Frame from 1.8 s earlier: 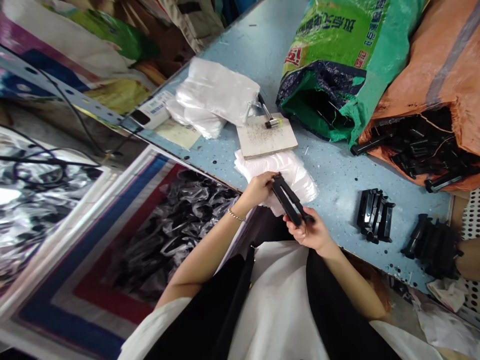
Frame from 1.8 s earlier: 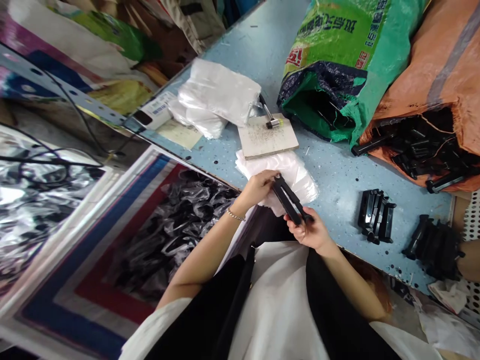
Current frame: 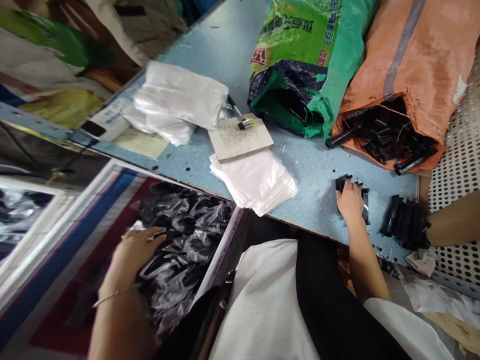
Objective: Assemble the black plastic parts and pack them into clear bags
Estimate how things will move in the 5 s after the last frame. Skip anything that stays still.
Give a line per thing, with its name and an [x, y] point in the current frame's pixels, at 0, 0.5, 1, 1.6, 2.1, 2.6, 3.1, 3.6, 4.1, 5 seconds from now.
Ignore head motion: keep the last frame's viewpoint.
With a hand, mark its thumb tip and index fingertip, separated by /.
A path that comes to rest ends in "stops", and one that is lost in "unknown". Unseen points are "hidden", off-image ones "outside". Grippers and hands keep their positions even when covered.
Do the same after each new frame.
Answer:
black plastic part: [345, 188] [311, 197] [271, 200] [261, 195] hidden hidden hidden hidden hidden hidden
black plastic part: [365, 204] [365, 204] [365, 204] [365, 204] [356, 202] [338, 194] [278, 200] [281, 202] [282, 199] hidden
clear plastic bag: hidden [261, 182] [261, 192] [260, 190] hidden hidden hidden hidden hidden hidden
clear plastic bag: hidden hidden hidden hidden [261, 183] [265, 184] [258, 196] [259, 195] [269, 192] hidden
left hand: [169, 230]/[165, 235] [266, 183]/[267, 188] [252, 176]/[260, 174] [263, 230]/[272, 219] [213, 207]/[214, 206] [258, 182]/[255, 187] [251, 182]/[240, 181] [242, 183]/[249, 185] [252, 202]/[262, 182] unknown
right hand: [337, 189]/[342, 181] [312, 207]/[320, 192] [288, 205]/[279, 212] [285, 233]/[276, 214] [350, 205]/[364, 199] [336, 209]/[335, 205] [288, 206]/[278, 211] [291, 205]/[276, 212] [291, 195]/[273, 207] [284, 222]/[281, 216]

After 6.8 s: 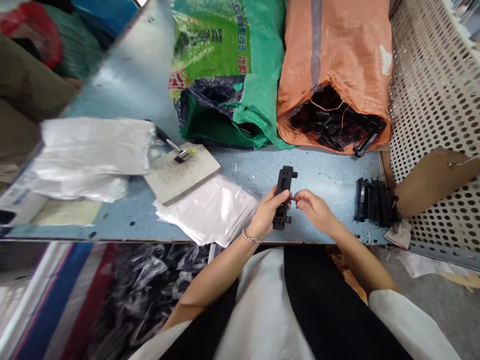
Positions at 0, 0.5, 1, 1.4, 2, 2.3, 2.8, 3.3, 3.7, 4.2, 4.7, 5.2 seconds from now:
black plastic part: [283, 198] [277, 193] [273, 200] [280, 196] [308, 205] stops
black plastic part: [367, 142] [367, 142] [367, 142] [367, 142] [367, 147] [300, 185] [274, 193] [287, 202] [289, 208] stops
black plastic part: hidden hidden hidden hidden hidden hidden hidden [341, 133] [331, 156] [293, 199] [286, 202] [276, 190]
left hand: [291, 190]/[289, 191] [286, 183]/[285, 184] [282, 186]/[282, 192] [285, 182]/[287, 189] [295, 191]/[293, 179] [302, 176]/[307, 180] [286, 177]/[286, 184] [280, 191]/[276, 180] [298, 188]/[294, 171] [301, 193]/[292, 173] [293, 194]/[291, 177] [278, 179]/[278, 171]
right hand: [295, 199]/[293, 204] [285, 216]/[289, 220] [281, 223]/[289, 222] [284, 220]/[291, 224] [361, 149]/[354, 159] [317, 193]/[311, 205] [289, 197]/[291, 194] [338, 137]/[340, 140] [328, 170]/[330, 178] [305, 172]/[308, 184] [299, 189]/[308, 189] [282, 220]/[291, 213]

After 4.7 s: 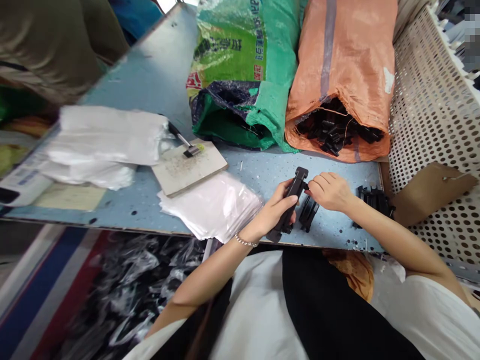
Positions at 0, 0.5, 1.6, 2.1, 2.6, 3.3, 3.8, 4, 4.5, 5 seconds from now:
black plastic part: [289, 204] [279, 191] hidden hidden hidden [304, 207] stops
black plastic part: hidden hidden [304, 192] [297, 204] [287, 206] [274, 200] [285, 201] stops
black plastic part: hidden hidden hidden hidden hidden [334, 143] [345, 166] [346, 182] [332, 176] [290, 206]
left hand: [298, 196]/[295, 180] [284, 181]/[283, 174] [309, 186]/[299, 170] [303, 212]/[290, 176] [290, 204]/[285, 179] [272, 192]/[271, 180] [289, 192]/[291, 182] [304, 195]/[307, 187] [310, 205]/[303, 182] [297, 206]/[285, 182]
right hand: [302, 191]/[310, 193] [285, 220]/[293, 215] [313, 210]/[317, 215] [314, 178]/[312, 199] [311, 185]/[310, 194] [327, 142]/[326, 152] [337, 170]/[338, 182] [335, 186]/[337, 194] [326, 187]/[330, 177] [298, 190]/[301, 198]

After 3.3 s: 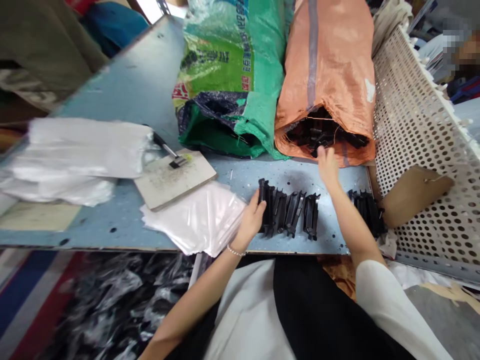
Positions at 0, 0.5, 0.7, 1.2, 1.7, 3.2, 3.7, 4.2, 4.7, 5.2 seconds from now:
black plastic part: [265, 207] [277, 208] stops
black plastic part: [323, 148] [335, 171] [336, 186] [322, 181] [281, 213] [260, 206] [256, 212] [251, 210] [241, 223] [251, 222]
clear plastic bag: hidden hidden hidden hidden hidden hidden hidden [208, 217] [209, 224] [213, 225]
left hand: [263, 199]/[262, 187] [280, 198]/[282, 188] [295, 201]/[298, 193] [301, 211]/[294, 188] [288, 213]/[276, 189] [262, 195]/[263, 190] [253, 202]/[258, 200] [214, 221]/[217, 226] [203, 219]/[199, 223] [207, 220]/[200, 226]
right hand: [316, 148]/[316, 157] [326, 175]/[329, 186] [326, 191]/[328, 198] [317, 192]/[320, 182] [288, 197]/[292, 204] [284, 229]/[287, 225] [297, 217]/[298, 203] [260, 227]/[258, 229] [255, 234]/[243, 247] [264, 230]/[255, 238]

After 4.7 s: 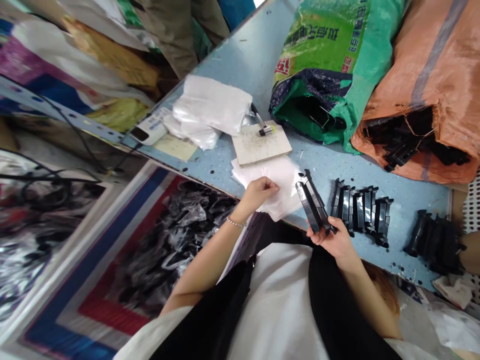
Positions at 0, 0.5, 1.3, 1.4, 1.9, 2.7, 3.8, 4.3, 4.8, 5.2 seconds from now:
black plastic part: [354, 210] [354, 210] [354, 210] [354, 210] [354, 210] [354, 210] [354, 210] [354, 210] [354, 210] [344, 206]
black plastic part: [340, 202] [340, 202] [340, 202] [340, 202] [340, 202] [340, 202] [330, 196] [293, 207] [279, 205] hidden
black plastic part: [313, 203] [317, 205] [299, 204] [307, 203] [298, 205] [295, 192] hidden hidden hidden hidden
clear plastic bag: [280, 194] [282, 196] [278, 198] [279, 197] [278, 199] [295, 188] hidden hidden hidden hidden
left hand: [279, 188]/[273, 190] [281, 190]/[273, 193] [271, 190]/[274, 178] [273, 191]/[270, 178] [261, 191]/[273, 191] [289, 228]/[306, 210] [275, 186]/[273, 192] [270, 194]/[283, 188] [284, 244]/[295, 231] [251, 218]/[255, 213]
right hand: [325, 218]/[310, 225] [328, 217]/[318, 221] [311, 213]/[299, 225] [314, 211]/[301, 223] [309, 212]/[297, 222] [292, 212]/[293, 213] [330, 213]/[333, 199] [305, 212]/[291, 218] [300, 248]/[294, 221] [338, 218]/[348, 203]

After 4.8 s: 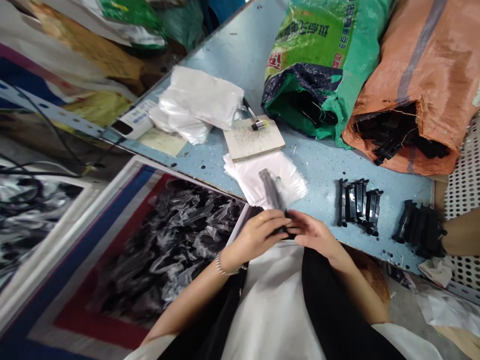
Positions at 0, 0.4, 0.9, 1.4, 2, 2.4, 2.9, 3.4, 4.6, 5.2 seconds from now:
black plastic part: [373, 212] [373, 212] [373, 212] [373, 212] [373, 212] [373, 212] [373, 212] [373, 212] [351, 200] [324, 195]
black plastic part: [359, 201] [359, 201] [359, 201] [359, 201] [359, 201] [359, 201] [334, 192] [297, 195] hidden hidden
black plastic part: [344, 202] [337, 197] [321, 196] [284, 192] [293, 192] [254, 217] hidden hidden hidden hidden
clear plastic bag: hidden [270, 181] [274, 185] [270, 192] [293, 188] [239, 213] hidden hidden hidden hidden
left hand: [280, 234]/[290, 221] [245, 211]/[249, 208] [271, 175]/[265, 176] [262, 174]/[270, 167] [289, 224]/[308, 213] [239, 240]/[249, 223] [278, 182]/[280, 186] [267, 176]/[271, 175] [267, 190]/[267, 187] [272, 179]/[264, 176]
right hand: [295, 238]/[289, 213] [332, 210]/[340, 195] [324, 212]/[320, 207] [296, 194]/[279, 201] [300, 206]/[290, 207] [333, 208]/[334, 193] [339, 203]/[329, 203] [312, 207]/[301, 210] [354, 208]/[343, 194] [333, 210]/[327, 200]

